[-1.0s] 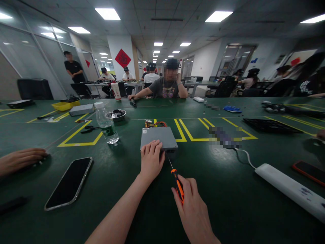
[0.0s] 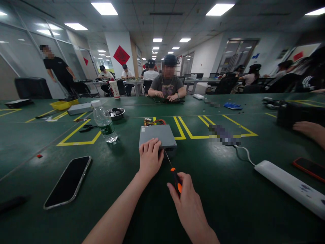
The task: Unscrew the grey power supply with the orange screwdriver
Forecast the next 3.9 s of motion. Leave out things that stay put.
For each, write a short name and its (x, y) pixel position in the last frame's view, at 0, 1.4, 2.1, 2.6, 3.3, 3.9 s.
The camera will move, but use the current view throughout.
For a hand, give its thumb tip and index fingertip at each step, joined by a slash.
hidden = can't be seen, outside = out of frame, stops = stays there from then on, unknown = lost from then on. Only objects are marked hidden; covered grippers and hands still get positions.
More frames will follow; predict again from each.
orange and black screwdriver: (175, 176) (190, 174) (189, 173) (190, 173) (190, 172) (185, 173)
right hand: (175, 181)/(175, 176) (191, 178)/(189, 172) (191, 184)/(190, 173) (193, 185)/(189, 174) (192, 186)/(192, 173) (187, 189)/(186, 175)

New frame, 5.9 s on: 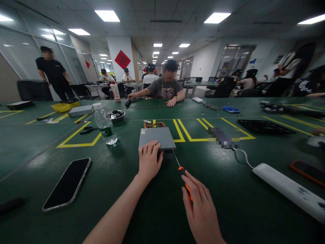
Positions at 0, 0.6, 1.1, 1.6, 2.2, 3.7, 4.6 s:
orange and black screwdriver: (183, 174) (183, 174) (175, 174) (174, 174) (168, 176) stops
right hand: (185, 190)/(181, 176) (186, 188)/(184, 176) (179, 189)/(175, 177) (177, 188)/(175, 177) (165, 200)/(163, 192) (171, 208)/(168, 200) (172, 204)/(168, 197)

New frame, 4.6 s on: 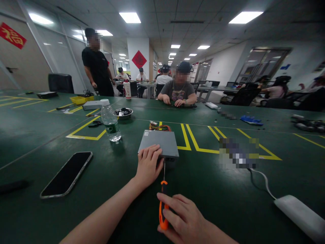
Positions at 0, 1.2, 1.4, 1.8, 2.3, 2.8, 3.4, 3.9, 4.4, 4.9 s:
orange and black screwdriver: (164, 190) (166, 189) (167, 189) (177, 189) (182, 188) (181, 187) (175, 190) (179, 191) stops
right hand: (164, 226)/(161, 215) (166, 231)/(162, 209) (168, 231)/(166, 209) (182, 228)/(178, 208) (187, 222)/(183, 206) (186, 220)/(181, 206) (173, 233)/(171, 211) (180, 233)/(178, 215) (180, 234)/(177, 211) (178, 235)/(176, 214)

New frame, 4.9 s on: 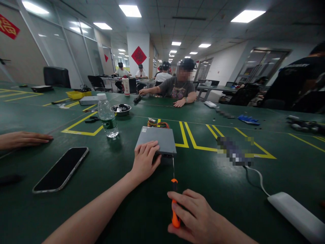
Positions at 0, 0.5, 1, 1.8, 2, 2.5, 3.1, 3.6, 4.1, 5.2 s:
orange and black screwdriver: (175, 188) (174, 188) (177, 187) (176, 186) (177, 187) (175, 187) (172, 189) (167, 186) (163, 186) (163, 186)
right hand: (173, 229)/(171, 209) (172, 226)/(172, 210) (177, 224)/(174, 208) (179, 228)/(170, 206) (178, 232)/(176, 205) (174, 230)/(173, 206) (177, 237)/(172, 212) (170, 228)/(166, 206) (161, 224)/(158, 211) (162, 221)/(162, 215)

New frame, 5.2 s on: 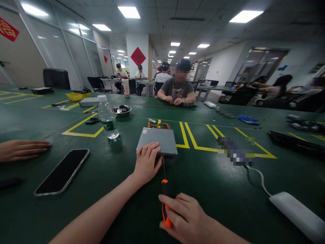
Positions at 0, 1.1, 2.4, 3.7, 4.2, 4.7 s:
orange and black screwdriver: (165, 188) (165, 188) (165, 187) (171, 186) (170, 191) (171, 191)
left hand: (160, 157)/(161, 150) (153, 157)/(155, 163) (157, 161)/(162, 149) (156, 161)/(162, 154) (159, 159)/(160, 150) (160, 158)/(160, 150)
right hand: (164, 224)/(164, 217) (164, 227)/(160, 212) (165, 228)/(160, 210) (173, 220)/(169, 206) (172, 212)/(170, 193) (172, 189)/(170, 191)

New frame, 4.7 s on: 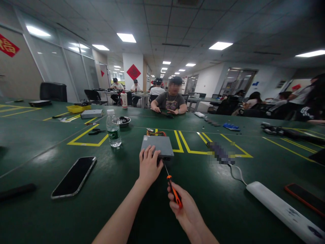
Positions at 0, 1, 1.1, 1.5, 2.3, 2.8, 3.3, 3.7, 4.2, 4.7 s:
orange and black screwdriver: (171, 184) (178, 185) (178, 184) (176, 184) (179, 183) (177, 180) (175, 179) (172, 179) (172, 181) (170, 184)
right hand: (172, 181)/(170, 184) (179, 184)/(177, 186) (179, 185)/(178, 186) (178, 186)/(174, 184) (177, 194)/(179, 182) (178, 197)/(174, 179) (176, 198)/(169, 186) (172, 206)/(164, 195) (174, 210)/(166, 196) (175, 215)/(164, 201)

